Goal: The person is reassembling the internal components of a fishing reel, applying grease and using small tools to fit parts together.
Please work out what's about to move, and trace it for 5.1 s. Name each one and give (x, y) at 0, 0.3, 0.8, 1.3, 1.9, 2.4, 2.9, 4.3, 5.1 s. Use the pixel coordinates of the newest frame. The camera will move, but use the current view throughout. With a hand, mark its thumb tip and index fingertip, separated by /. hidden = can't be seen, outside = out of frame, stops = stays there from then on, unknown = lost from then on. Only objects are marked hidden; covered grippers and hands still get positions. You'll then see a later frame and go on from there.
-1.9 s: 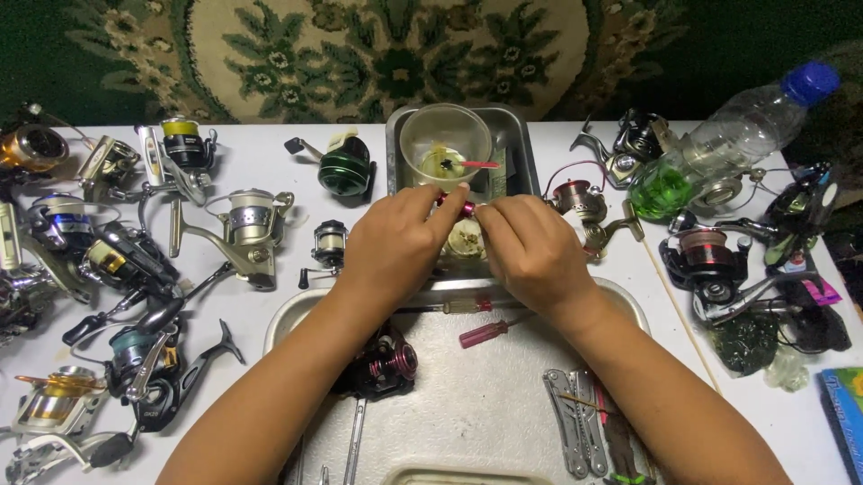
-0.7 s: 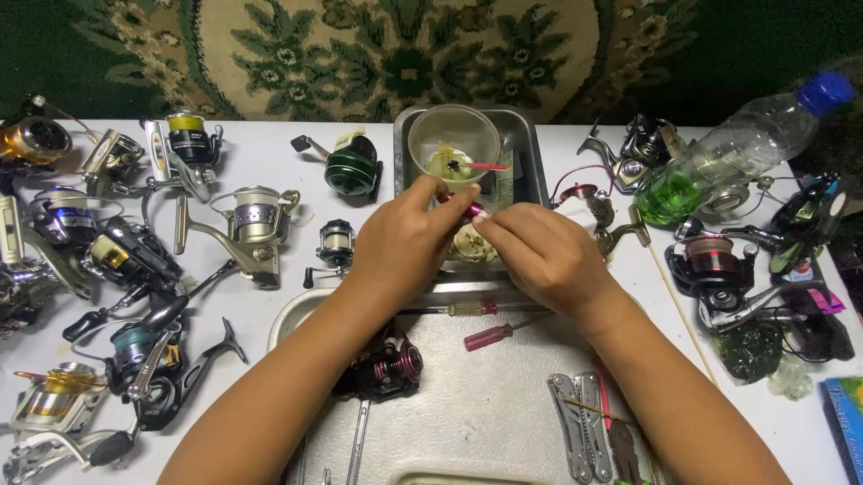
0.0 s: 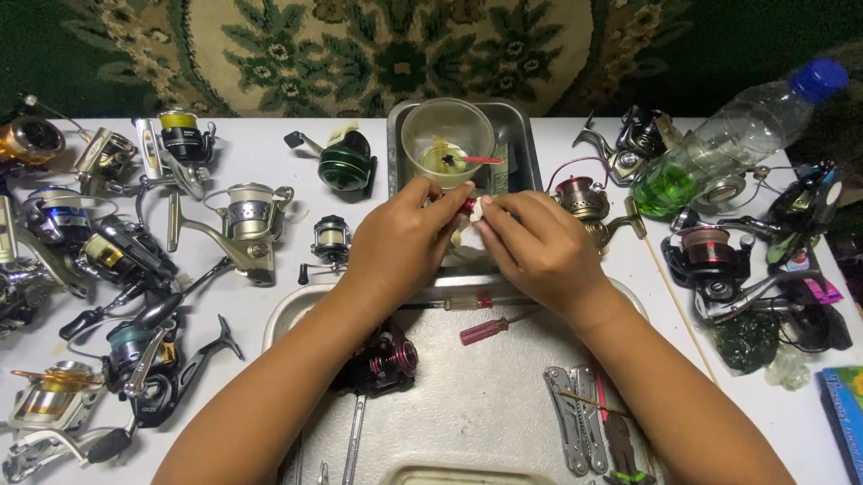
magenta metal handle knob: (462, 203) (462, 204) (462, 203) (454, 198) (454, 200) (461, 200) (478, 205) (462, 195) (443, 216)
dark reel handle arm: hidden hidden hidden hidden hidden hidden hidden (433, 205) (421, 230)
white tissue: (471, 229) (473, 244) (478, 284) (488, 282) (505, 148) (512, 174) (480, 271) (573, 248) (483, 279)
left hand: (460, 219)/(473, 193) (454, 209)/(471, 188) (460, 212)/(475, 192) (454, 211)/(477, 190) (457, 207)/(467, 191) (459, 202)/(469, 188) (477, 206)/(491, 198) (460, 202)/(471, 171) (480, 229)/(479, 206)
right hand: (477, 214)/(478, 209) (480, 216)/(480, 218) (483, 225)/(477, 219) (483, 228)/(486, 220) (481, 216)/(471, 215) (494, 201)/(489, 205) (504, 226)/(501, 238) (529, 240)/(530, 223) (505, 233)/(497, 224)

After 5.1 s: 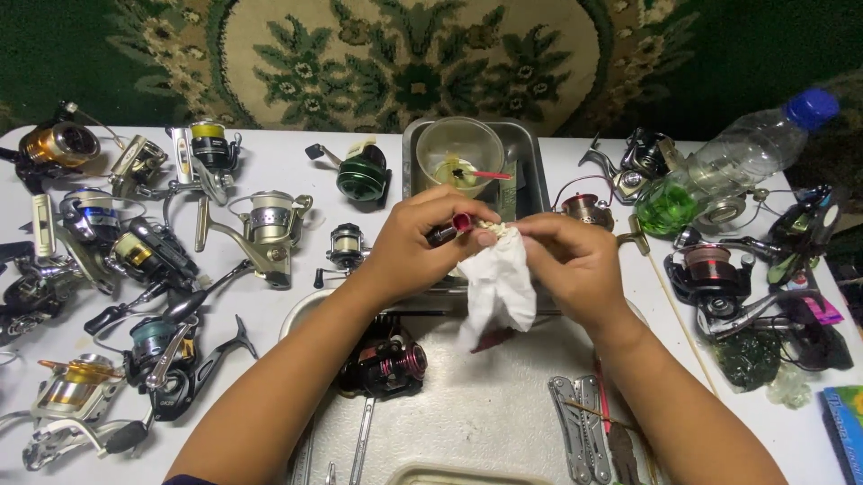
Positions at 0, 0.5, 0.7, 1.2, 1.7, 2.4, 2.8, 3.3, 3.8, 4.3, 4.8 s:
magenta metal handle knob: (461, 222) (474, 232) (479, 235) (486, 243) (497, 243) (529, 225) (526, 227) (524, 229) (510, 229) (506, 217) (509, 234)
dark reel handle arm: (440, 234) (449, 240) (454, 243) (457, 252) (472, 246) (494, 236) stops
white tissue: (496, 283) (537, 291) (531, 287) (522, 291) (500, 296) (499, 307) (504, 310) (510, 295) (531, 276) (511, 286) (521, 302)
left hand: (496, 236)/(494, 214) (488, 234)/(497, 196) (488, 236)/(501, 196) (488, 243)/(509, 201) (488, 254)/(509, 198) (497, 247)/(518, 192) (501, 253)/(523, 209) (492, 227)/(510, 194) (481, 221)/(510, 212) (485, 216)/(499, 236) (480, 222)/(493, 205)
right hand: (518, 241)/(510, 232) (523, 234)/(520, 216) (524, 230)/(515, 228) (510, 241)/(507, 227) (501, 249)/(492, 221) (519, 223)/(502, 226) (521, 223)/(505, 249) (499, 235)/(500, 232) (526, 226)/(529, 207) (510, 219)/(512, 193) (520, 219)/(503, 205)

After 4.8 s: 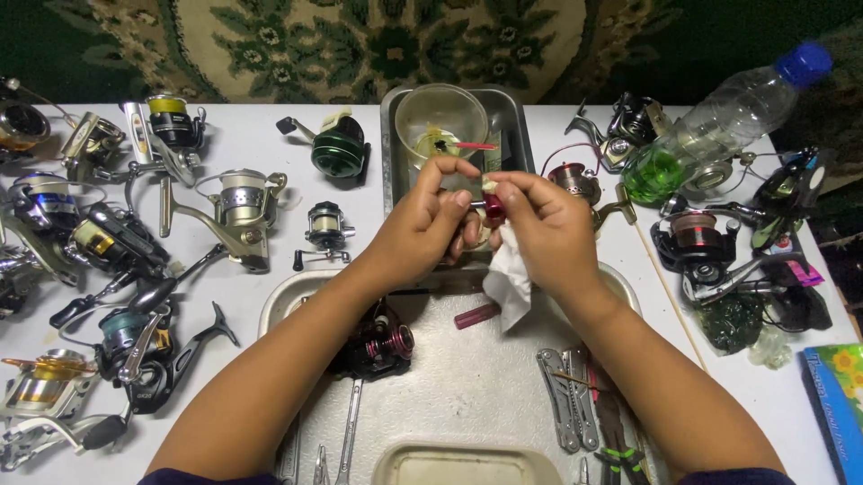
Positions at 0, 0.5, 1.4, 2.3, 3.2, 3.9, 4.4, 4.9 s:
magenta metal handle knob: (494, 206) (504, 204) (523, 201) (504, 188) (500, 169) (516, 187) (527, 200) (515, 199)
dark reel handle arm: (473, 205) (467, 212) (476, 203) (473, 187) (463, 216) (500, 219) (481, 205) (473, 204)
white tissue: (507, 276) (501, 266) (510, 272) (519, 274) (466, 262) (489, 263) (485, 268) (476, 281)
left hand: (463, 194)/(476, 176) (458, 197)/(479, 176) (476, 212)/(476, 200) (471, 197)/(489, 162) (490, 218)/(488, 172) (498, 222)/(519, 196) (476, 195)/(484, 178) (487, 209)/(495, 186)
right hand: (505, 189)/(486, 176) (496, 201)/(480, 210) (496, 206)/(495, 207) (538, 190)/(501, 183) (524, 190)/(506, 157) (522, 195)/(498, 215) (506, 202)/(506, 201) (497, 199)/(500, 200)

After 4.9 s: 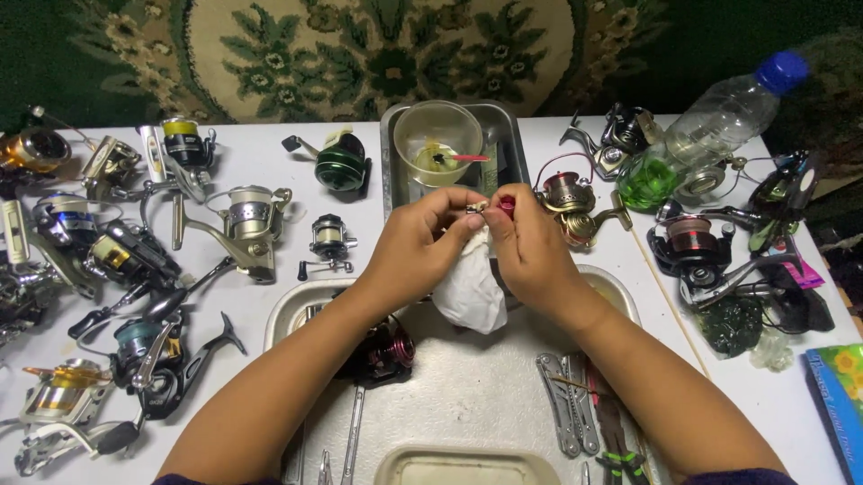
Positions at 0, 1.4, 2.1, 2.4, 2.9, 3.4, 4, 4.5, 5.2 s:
dark reel handle arm: (465, 212) (458, 213) (471, 219) (470, 212) (474, 218) (472, 214) (471, 217) (451, 217) (445, 221)
white tissue: (471, 286) (485, 274) (485, 279) (484, 274) (479, 280) (478, 282) (478, 282) (461, 280) (473, 280)
left hand: (479, 217)/(486, 195) (480, 213)/(484, 191) (472, 232)/(475, 189) (470, 222)/(474, 191) (476, 224)/(474, 181) (476, 221)/(478, 192) (477, 223)/(479, 200) (480, 217)/(481, 192) (476, 221)/(476, 205)
right hand: (488, 207)/(493, 208) (488, 222)/(488, 201) (483, 230)/(480, 214) (483, 224)/(479, 203) (491, 221)/(494, 210) (486, 219)/(483, 206) (495, 222)/(485, 208) (483, 237)/(482, 190) (489, 225)/(480, 199)

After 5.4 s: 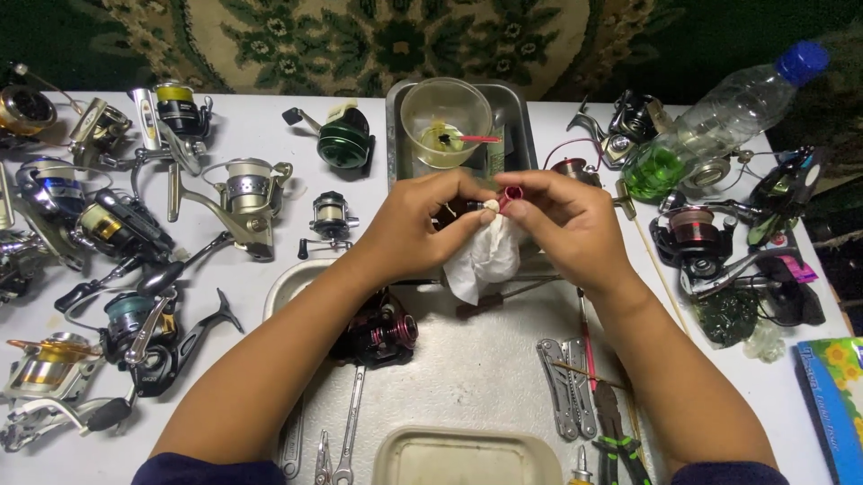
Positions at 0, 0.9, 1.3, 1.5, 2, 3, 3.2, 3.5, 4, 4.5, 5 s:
magenta metal handle knob: (511, 195) (506, 203) (506, 207) (505, 197) (496, 210) stops
white tissue: (481, 259) (477, 262) (484, 261) (490, 257) (474, 267) (469, 266) (470, 264) (468, 265) stops
left hand: (496, 210)/(495, 194) (491, 206)/(489, 192) (495, 212)/(488, 198) (496, 208)/(488, 196) (476, 194)/(470, 224) (469, 190)/(470, 226) (465, 187)/(467, 222) (466, 186)/(462, 223) (470, 191)/(465, 228) stops
right hand: (507, 206)/(499, 180) (498, 218)/(498, 183) (509, 199)/(491, 185) (498, 213)/(496, 179) (491, 219)/(488, 191) (509, 210)/(494, 207) (507, 202)/(494, 183) (516, 212)/(510, 192) (549, 175)/(491, 186) (562, 170)/(499, 186) (563, 171)/(499, 193)

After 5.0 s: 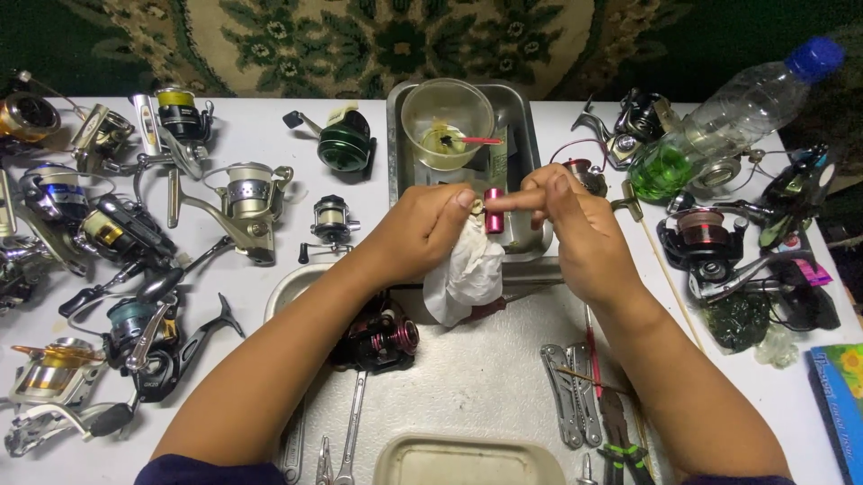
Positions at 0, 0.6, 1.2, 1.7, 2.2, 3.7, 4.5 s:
magenta metal handle knob: (494, 212) (494, 211) (495, 214) (491, 200) (495, 211) (509, 195) (519, 200)
right hand: (564, 174)/(499, 196) (546, 184)/(491, 199) (534, 187)/(489, 194) (543, 179)/(487, 208) (490, 229)/(485, 192) (522, 201)/(514, 170) (529, 203)/(510, 165)

